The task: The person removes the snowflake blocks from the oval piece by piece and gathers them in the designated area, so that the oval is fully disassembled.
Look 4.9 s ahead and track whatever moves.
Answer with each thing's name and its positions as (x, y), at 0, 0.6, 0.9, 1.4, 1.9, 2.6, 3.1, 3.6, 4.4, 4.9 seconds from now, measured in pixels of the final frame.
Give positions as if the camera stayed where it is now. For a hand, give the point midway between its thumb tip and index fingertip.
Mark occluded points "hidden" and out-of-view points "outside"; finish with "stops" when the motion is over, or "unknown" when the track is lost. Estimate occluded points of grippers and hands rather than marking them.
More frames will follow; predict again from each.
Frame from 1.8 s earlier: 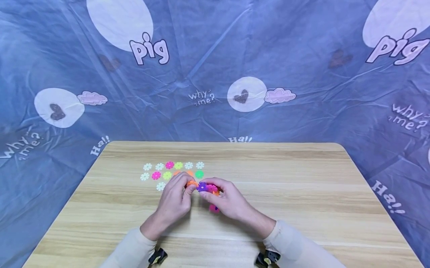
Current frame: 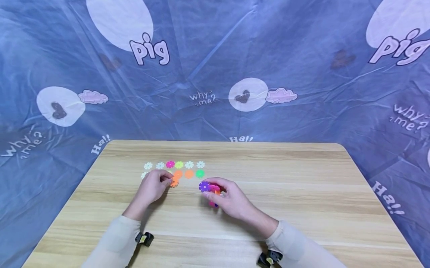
purple snowflake block: (204, 186) (204, 187) (205, 187) (204, 186) (203, 187) (201, 189) (195, 187) (196, 186) (195, 189) (192, 187)
pink snowflake block: (214, 188) (213, 188) (214, 189) (214, 188) (211, 188) (209, 188) (204, 186) (204, 187) (203, 190) (201, 189)
orange snowflake block: (217, 192) (217, 193) (217, 193) (216, 192) (214, 193) (212, 193) (210, 190) stops
left hand: (174, 182) (175, 184) (175, 182) (185, 183) (197, 189) (199, 192) (194, 189) (201, 187) (200, 192) (197, 191)

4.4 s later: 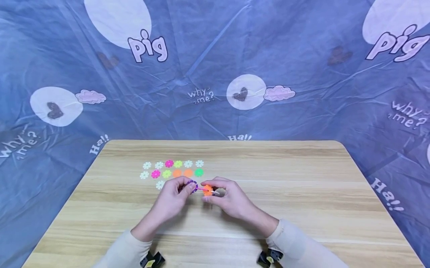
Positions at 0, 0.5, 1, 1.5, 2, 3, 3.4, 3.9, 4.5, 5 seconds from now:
purple snowflake block: (193, 186) (190, 184) (184, 179) (182, 177) (183, 178) (185, 182) stops
left hand: (198, 190) (196, 189) (188, 181) (183, 178) (183, 180) (186, 182) (187, 178) (197, 186) (200, 188) (196, 183)

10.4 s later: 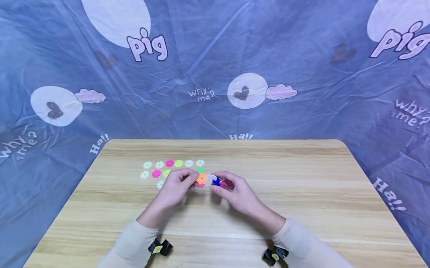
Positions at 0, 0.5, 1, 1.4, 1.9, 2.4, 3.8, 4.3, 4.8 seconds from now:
orange snowflake block: (202, 179) (203, 182) (201, 183) (200, 180) (202, 175) (206, 169) (212, 164) stops
left hand: (202, 179) (209, 180) (207, 182) (206, 181) (204, 174) (208, 170) (214, 164) stops

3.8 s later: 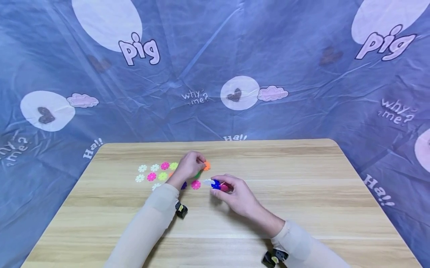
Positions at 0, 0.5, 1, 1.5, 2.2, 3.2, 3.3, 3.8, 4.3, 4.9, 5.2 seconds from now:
left hand: (209, 166) (206, 163) (206, 166) (208, 179) (208, 183) (210, 182) stops

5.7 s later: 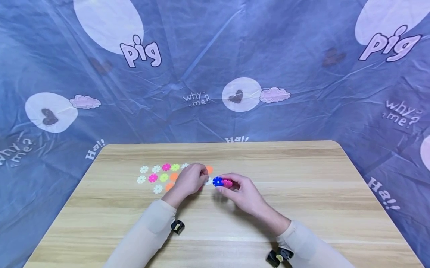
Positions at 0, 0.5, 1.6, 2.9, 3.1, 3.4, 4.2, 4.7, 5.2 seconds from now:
blue snowflake block: (218, 182) (217, 182) (212, 179) (209, 180) (209, 178) (207, 174) (215, 170) (219, 169) (219, 168)
left hand: (211, 179) (213, 177) (213, 182) (215, 184) (215, 182) (211, 174) (219, 169) (222, 167) (223, 166)
right hand: (222, 186) (221, 186) (223, 183) (222, 187) (223, 185) (226, 181) (231, 184) (230, 186) (229, 188)

